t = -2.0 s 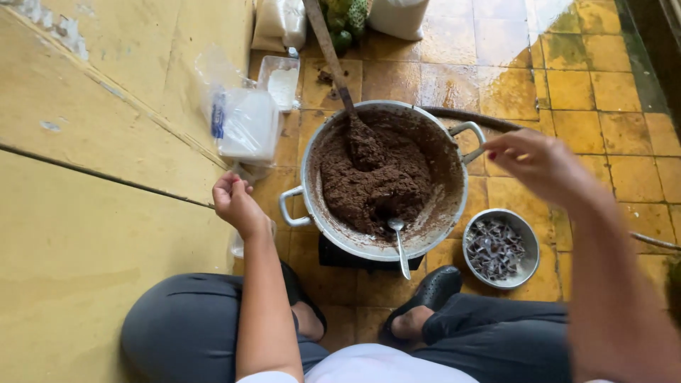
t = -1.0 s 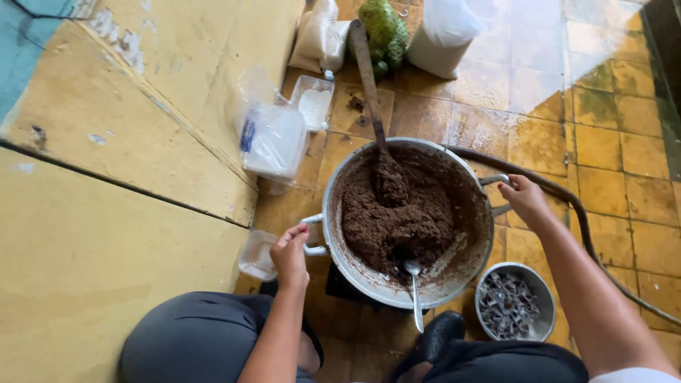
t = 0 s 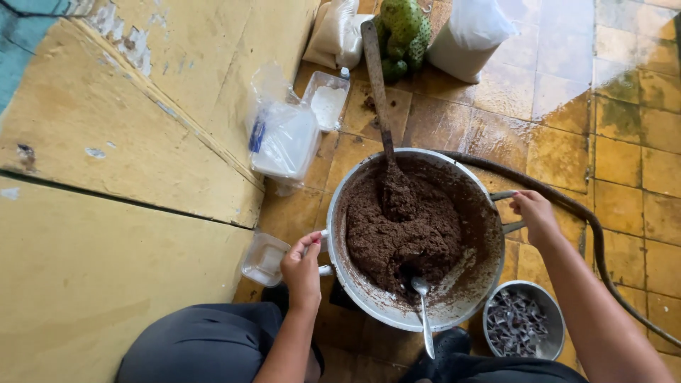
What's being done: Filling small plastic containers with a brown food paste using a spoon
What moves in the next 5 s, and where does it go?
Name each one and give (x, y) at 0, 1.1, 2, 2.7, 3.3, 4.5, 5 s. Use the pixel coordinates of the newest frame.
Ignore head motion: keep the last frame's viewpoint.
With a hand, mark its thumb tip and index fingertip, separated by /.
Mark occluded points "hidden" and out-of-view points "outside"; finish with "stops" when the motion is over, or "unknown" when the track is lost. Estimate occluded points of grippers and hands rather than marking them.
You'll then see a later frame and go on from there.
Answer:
metal spoon: (424, 312) (435, 279) (417, 285) (415, 288) (415, 280) (417, 295) (415, 302)
left hand: (317, 244)/(318, 233) (333, 246)/(339, 233) (330, 244)/(337, 231) (330, 244)/(337, 231) (332, 244)/(339, 231) stops
right hand: (517, 196)/(514, 195) (459, 303)/(450, 293) (427, 302)/(418, 294) (422, 311)/(416, 305) (427, 292)/(415, 289) (429, 302)/(418, 299) (428, 316)/(417, 307)

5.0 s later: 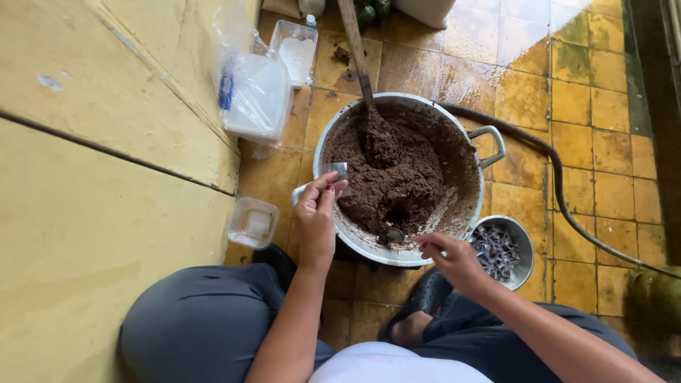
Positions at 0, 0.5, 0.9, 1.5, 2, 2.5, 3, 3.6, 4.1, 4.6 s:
metal spoon: (411, 238) (415, 227) (423, 226) (402, 239) (407, 239) (394, 252) (404, 247) (413, 230) (422, 233) (410, 239)
right hand: (424, 249)/(413, 242) (424, 236)/(413, 233) (439, 230)/(428, 226) (415, 256)/(405, 255) (422, 248)/(410, 240) (408, 266)/(395, 264) (414, 256)/(405, 250) (420, 239)/(412, 234) (439, 230)/(432, 226) (428, 258)/(413, 251)

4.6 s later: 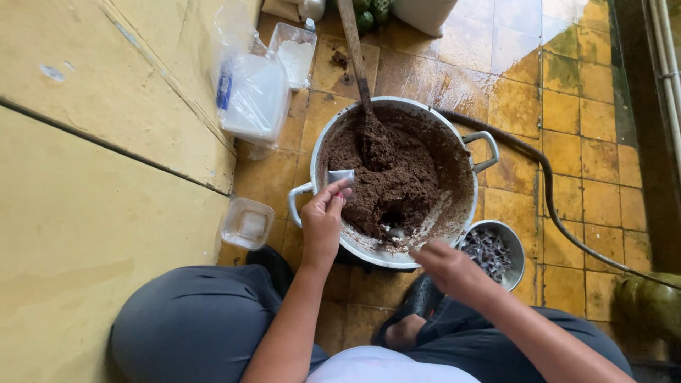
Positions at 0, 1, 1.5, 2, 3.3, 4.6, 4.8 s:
metal spoon: (406, 240) (445, 206) (431, 215) (416, 222) (421, 244) hidden hidden
small clear plastic wrapper: (340, 180) (349, 183) (372, 193) (387, 204) (373, 206) (400, 231) (398, 233)
left hand: (340, 195)/(347, 179) (355, 200)/(357, 181) (372, 214)/(370, 189) (382, 225)/(376, 194) (371, 223)/(358, 186) (388, 225)/(393, 225) (387, 224)/(393, 225)
right hand: (424, 260)/(410, 252) (478, 221)/(470, 214) (450, 245)/(445, 234) (440, 249)/(433, 240) (427, 253)/(422, 239) (418, 239)/(405, 221) (418, 237)/(404, 221)

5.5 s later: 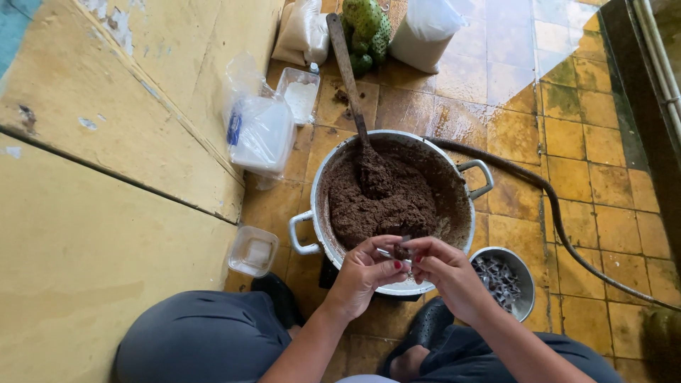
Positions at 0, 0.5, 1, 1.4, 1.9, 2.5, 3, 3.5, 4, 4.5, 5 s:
small clear plastic wrapper: (400, 251) (403, 257) (401, 253) (391, 252) (389, 257) (387, 246) (384, 245) (389, 258) (385, 250) (380, 242) (384, 242)
left hand: (401, 266)/(400, 240) (394, 258)/(394, 245) (391, 259)/(393, 242) (384, 259)/(392, 241) (391, 265)/(396, 246) (386, 252)/(387, 234) (375, 242)/(383, 227) (383, 248)/(384, 246) (377, 243)/(380, 236) (373, 241)/(375, 232) (381, 247)/(379, 237)
right hand: (416, 259)/(403, 247) (418, 264)/(417, 260) (417, 262)/(415, 251) (393, 255)/(378, 230) (399, 251)/(369, 228) (396, 247)/(389, 244) (396, 246)/(392, 241) (397, 248)/(395, 249) (395, 248)/(394, 242) (387, 253)/(383, 236) (392, 247)/(390, 241)

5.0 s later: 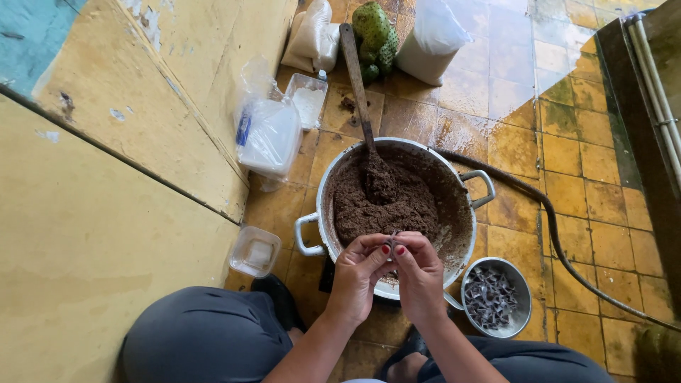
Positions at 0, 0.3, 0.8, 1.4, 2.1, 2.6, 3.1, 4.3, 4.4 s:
left hand: (388, 250)/(387, 239) (388, 251)/(388, 242) (384, 248)/(383, 233) (385, 250)/(390, 236) (383, 248)/(387, 245) (377, 244)/(381, 243) stops
right hand: (399, 249)/(398, 244) (400, 250)/(398, 247) (404, 248)/(403, 240) (404, 246)/(404, 240) (397, 252)/(396, 248) (388, 250)/(387, 245) (391, 249)/(392, 246) (398, 244)/(383, 238) (400, 244)/(382, 236)

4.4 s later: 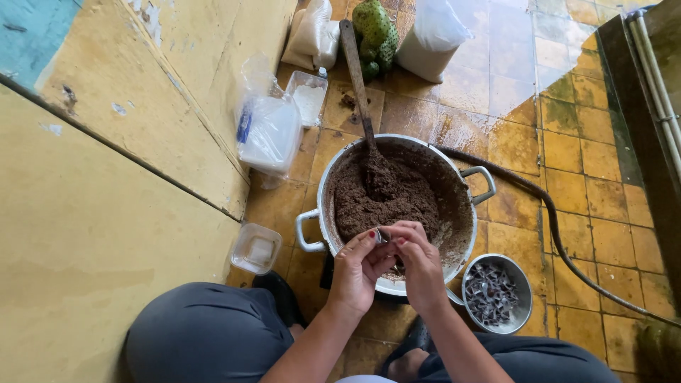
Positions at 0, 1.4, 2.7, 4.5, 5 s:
left hand: (375, 236)/(382, 231) (386, 244)/(387, 238) (384, 244)/(386, 230) (256, 246)/(253, 247) (248, 240)/(251, 235)
right hand: (399, 240)/(381, 232) (397, 243)/(394, 239) (405, 239)/(404, 232) unknown

